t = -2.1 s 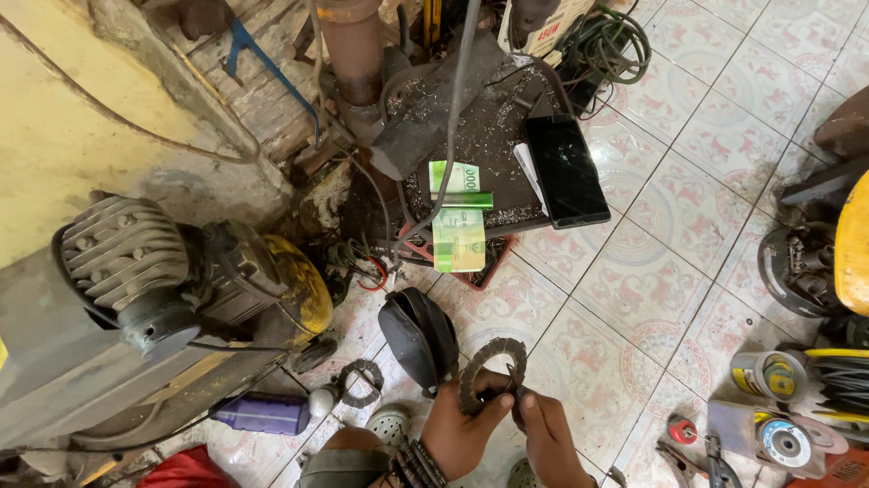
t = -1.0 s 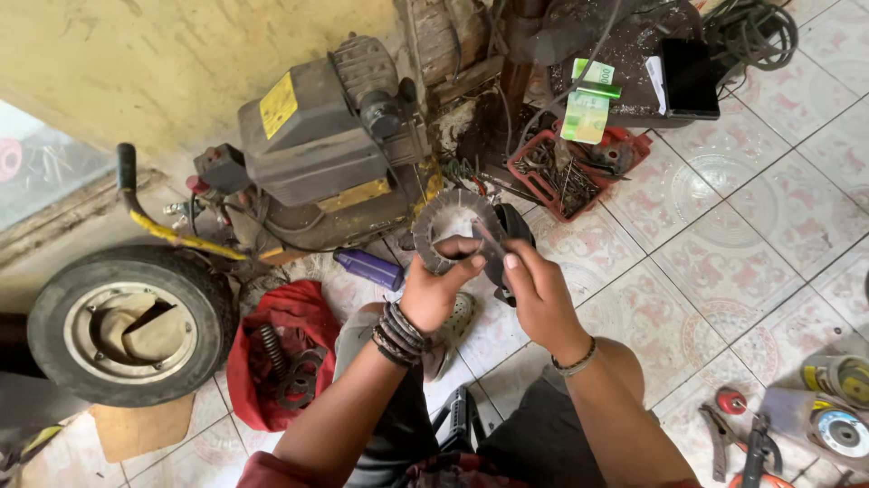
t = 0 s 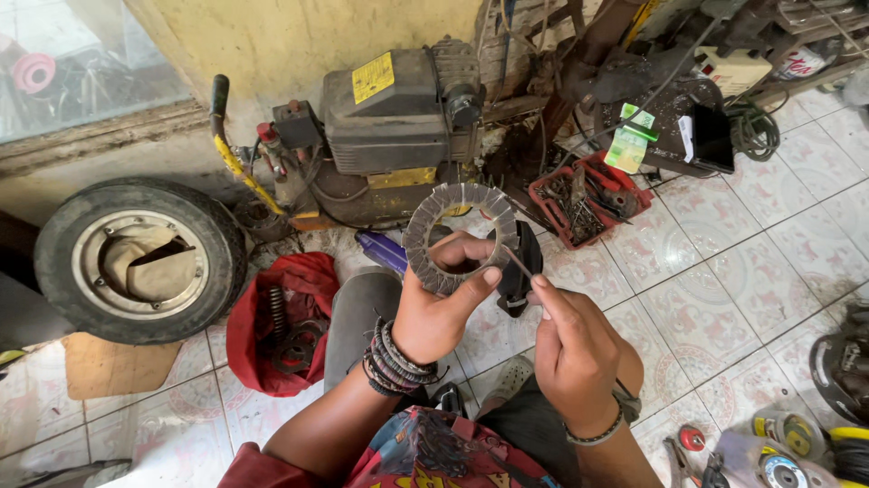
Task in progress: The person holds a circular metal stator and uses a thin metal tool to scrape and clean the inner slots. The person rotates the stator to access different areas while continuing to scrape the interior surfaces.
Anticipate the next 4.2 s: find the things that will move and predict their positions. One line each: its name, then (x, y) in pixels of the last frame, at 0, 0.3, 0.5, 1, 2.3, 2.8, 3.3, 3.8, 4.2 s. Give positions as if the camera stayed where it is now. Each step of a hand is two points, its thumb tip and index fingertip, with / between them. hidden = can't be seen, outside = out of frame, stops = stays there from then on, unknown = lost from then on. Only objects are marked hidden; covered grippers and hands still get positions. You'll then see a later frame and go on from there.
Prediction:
slotted metal ring (stator): (460, 239) (490, 237) (523, 249) (510, 231) (522, 221) (500, 232) (489, 276) (472, 264) (481, 275)
thin metal hacksaw blade: (524, 270) (541, 264) (556, 257) (554, 252) (551, 225) (538, 254) (514, 278) stops
left hand: (496, 267)/(500, 255) (519, 262)/(519, 253) (553, 273)/(554, 265) (539, 254)/(536, 246) (548, 246)/(548, 235) (525, 254)/(522, 243) (516, 296)/(514, 288) (498, 284)/(496, 276) (504, 295)/(503, 286)
right hand: (554, 306)/(542, 278) (571, 296)/(553, 272) (582, 290)/(568, 265) (576, 283)/(565, 259) (572, 263)/(561, 230) (560, 288)/(547, 257) (539, 310)/(520, 281) (537, 315)/(518, 288) (531, 310)/(514, 283)

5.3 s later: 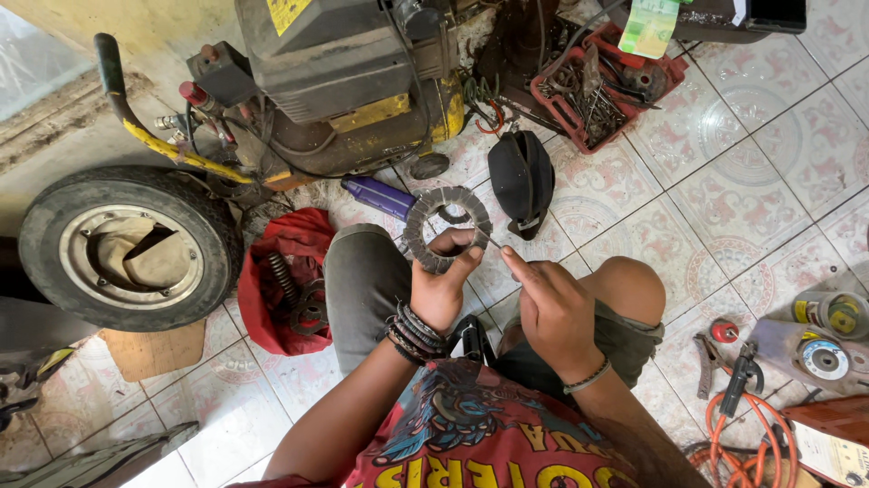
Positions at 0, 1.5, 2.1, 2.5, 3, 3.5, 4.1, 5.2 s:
slotted metal ring (stator): (448, 229) (439, 178) (431, 165) (423, 156) (406, 140) (451, 145) (465, 149) (446, 140)
thin metal hacksaw blade: (497, 245) (507, 205) (504, 195) (500, 194) (522, 194) (548, 196) (531, 201) (569, 184)
left hand: (479, 248)/(473, 238) (473, 201)/(476, 191) (468, 188)/(475, 180) (459, 178)/(465, 170) (448, 170)/(450, 158) (480, 199)/(486, 187) (493, 203)/(497, 197) (474, 196)/(479, 175)
right hand: (534, 275)/(506, 248) (543, 244)/(521, 212) (543, 232)/(519, 199) (538, 234)/(516, 198) (556, 236)/(542, 203) (596, 218)/(564, 203) (586, 222)/(546, 207) (608, 212)/(576, 188)

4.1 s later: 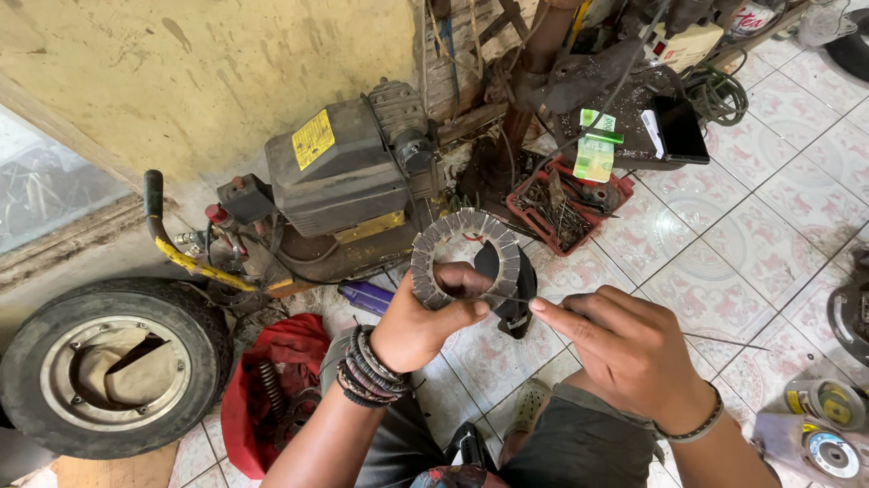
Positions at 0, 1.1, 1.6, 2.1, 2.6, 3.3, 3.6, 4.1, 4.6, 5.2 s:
slotted metal ring (stator): (466, 262) (450, 255) (453, 263) (463, 274) (473, 281) (487, 231) (500, 206) (500, 203) (500, 192) (499, 200)
thin metal hacksaw blade: (523, 301) (551, 287) (523, 300) (520, 305) (515, 299) (537, 268) (529, 260) (522, 254) (512, 222) (516, 223)
left hand: (492, 304)/(494, 299) (474, 298)/(478, 282) (480, 306)/(484, 287) (487, 308)/(491, 291) (486, 301)/(491, 288) (483, 258)/(492, 260) (491, 231)/(488, 241) (498, 233)/(498, 237) (494, 224)/(493, 229) (491, 232)/(491, 234)
right hand: (569, 317)/(536, 306) (586, 309)/(558, 290) (559, 324)/(531, 305) (553, 330)/(528, 308) (555, 326)/(524, 301) (515, 254)/(520, 263) (517, 231)/(516, 240) (516, 223)/(517, 237) (529, 220)/(519, 250) (525, 221)/(512, 246)

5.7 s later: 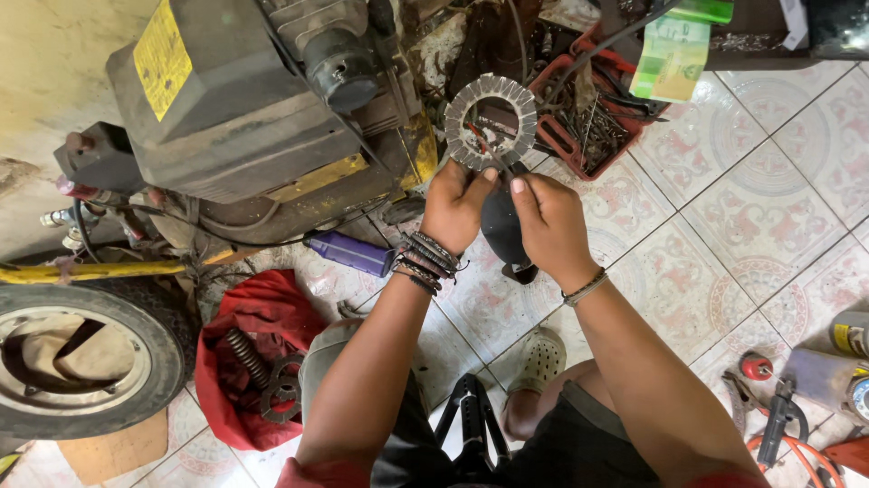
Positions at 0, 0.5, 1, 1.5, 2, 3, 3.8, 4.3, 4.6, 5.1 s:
slotted metal ring (stator): (490, 122) (482, 123) (486, 124) (473, 121) (468, 119) (470, 122) (450, 189) (443, 292) (446, 264) (433, 243)
thin metal hacksaw blade: (508, 171) (497, 170) (499, 168) (499, 169) (496, 170) (493, 172) (528, 240) (509, 358) (500, 348) (475, 309)
left hand: (478, 173)/(480, 179) (472, 174)/(475, 176) (477, 174)/(479, 178) (470, 168)/(475, 168) (469, 168)/(470, 165) (466, 172)/(469, 173) (470, 226)/(474, 236) (465, 310)/(464, 311) (463, 298)/(459, 291) (451, 293)/(461, 285)
right hand: (522, 176)/(516, 207) (512, 174)/(513, 210) (512, 173)/(509, 199) (511, 174)/(503, 190) (511, 176)/(505, 195) (506, 177)/(506, 204) (545, 269)/(537, 242) (523, 367)/(507, 353) (524, 366)/(504, 344) (503, 341)/(481, 307)

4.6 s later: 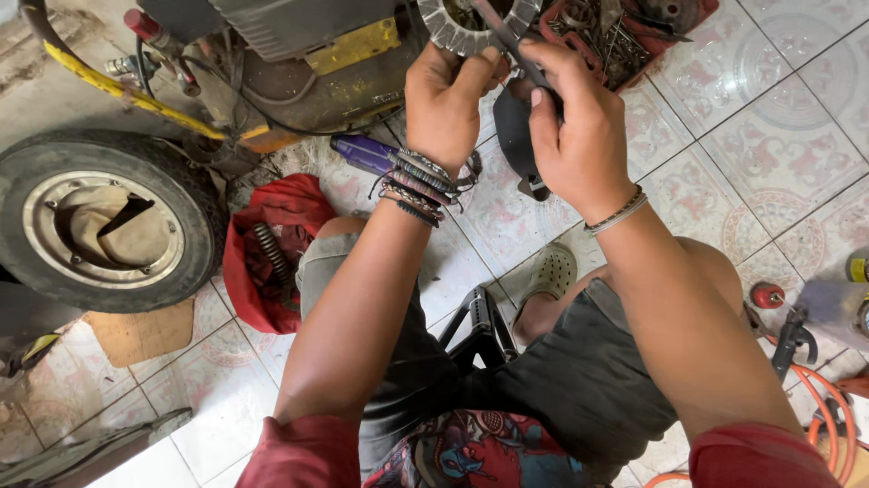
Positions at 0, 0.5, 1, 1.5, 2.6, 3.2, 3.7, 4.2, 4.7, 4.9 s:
slotted metal ring (stator): (478, 14) outside outside outside outside outside outside outside outside outside
thin metal hacksaw blade: (524, 62) (502, 49) (504, 4) (503, 3) (445, 12) (446, 20) (447, 17) stops
left hand: (491, 51)/(487, 57) (480, 49)/(489, 48) (487, 19)/(494, 55) (466, 26)/(475, 41) (439, 23)/(450, 41) (425, 19)/(436, 39) (423, 21)/(426, 24) (438, 27)/(435, 39) (441, 25)/(427, 66) (447, 31)/(450, 33)
right hand: (544, 91)/(528, 48) (526, 82)/(508, 44) (533, 46)/(511, 3) (522, 41)/outside (500, 60)/(464, 18) (508, 62)/(463, 26) stops

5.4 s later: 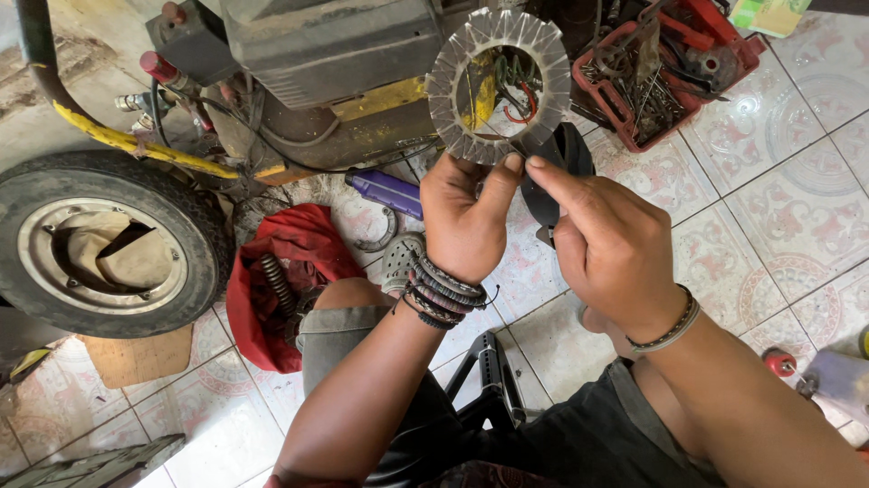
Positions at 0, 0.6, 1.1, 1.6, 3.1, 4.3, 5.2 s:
slotted metal ring (stator): (498, 88) (481, 81) (476, 78) (482, 82) (490, 87) (486, 85) (481, 83)
left hand: (513, 157)/(511, 162) (500, 150)/(500, 159) (496, 144)/(497, 152) (500, 150)/(500, 164) (506, 159)/(506, 155) (503, 154)/(505, 159) (499, 151)/(499, 150)

